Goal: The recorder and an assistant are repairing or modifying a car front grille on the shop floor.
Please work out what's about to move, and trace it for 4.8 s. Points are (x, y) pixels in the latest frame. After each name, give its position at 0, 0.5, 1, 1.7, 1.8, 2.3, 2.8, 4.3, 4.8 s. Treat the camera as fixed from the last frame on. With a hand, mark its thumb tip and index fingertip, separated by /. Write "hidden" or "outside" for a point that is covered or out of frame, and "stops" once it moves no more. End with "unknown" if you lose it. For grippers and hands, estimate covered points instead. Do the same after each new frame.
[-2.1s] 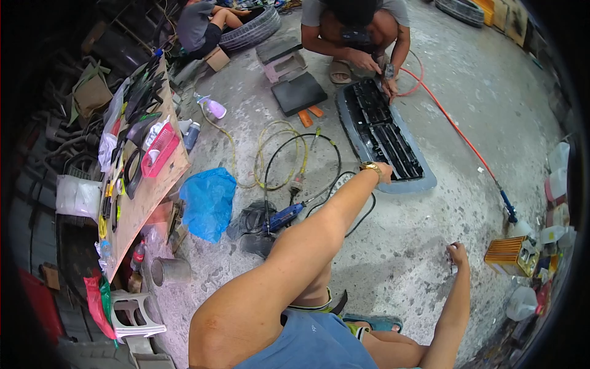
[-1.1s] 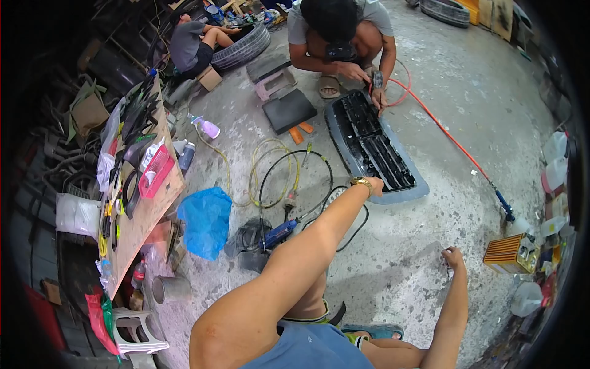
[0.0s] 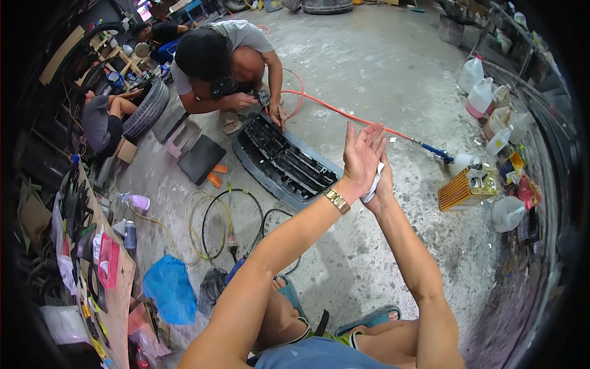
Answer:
crumpled white rag: (373, 183) (340, 185) (376, 176) (415, 142) (411, 143) (363, 194) (415, 223) (407, 226) (407, 225)
left hand: (348, 123)/(379, 126) (364, 122)/(368, 114) (347, 106)/(381, 104) (440, 216)/(446, 182) (432, 211)/(443, 178) (380, 155)/(377, 138) (297, 200)/(294, 196) (314, 199)/(309, 196) (314, 199)/(310, 195)
right hand: (378, 148)/(355, 145) (355, 151)/(336, 147) (391, 142)/(360, 131) (434, 129)/(420, 111) (425, 134)/(412, 115) (367, 162)/(354, 161) (410, 209)/(411, 213) (401, 218)/(403, 217) (401, 218)/(402, 217)

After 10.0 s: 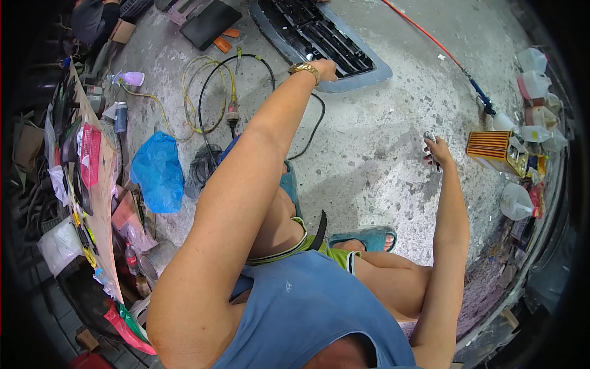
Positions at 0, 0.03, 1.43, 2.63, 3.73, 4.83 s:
crumpled white rag: (429, 147) (429, 146) (428, 147) hidden (424, 136) (422, 136)

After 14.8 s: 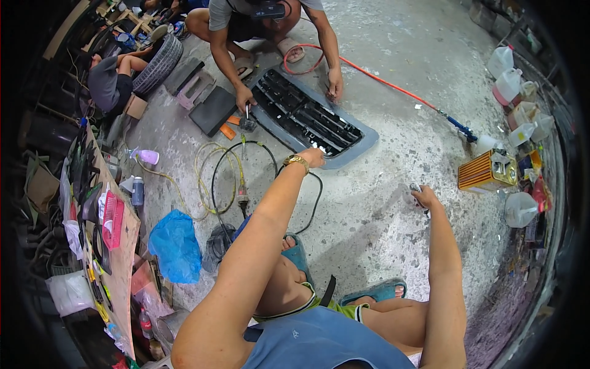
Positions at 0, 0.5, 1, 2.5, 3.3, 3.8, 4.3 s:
crumpled white rag: (416, 191) (414, 191) (422, 197) (428, 201) (427, 203) (429, 200) (318, 198)
blue electric rotary tool: (242, 226) (242, 226) hidden (248, 226) (250, 300) (256, 299) (256, 299)
black power cord with plug: (243, 205) (243, 205) (243, 205) (243, 205) (243, 205) (242, 207) (259, 196)
left hand: (323, 163)/(320, 159) (323, 164)/(320, 160) (290, 185)/(287, 183) (253, 234)/(243, 223) (254, 307)/(248, 297) (246, 226)/(242, 229) (269, 212)/(273, 217)
right hand: (412, 192)/(416, 191) (411, 192)/(417, 190) (418, 193)/(420, 193) (423, 194)/(423, 196) (421, 194)/(422, 196) (423, 191)/(424, 192) (320, 204)/(322, 192)

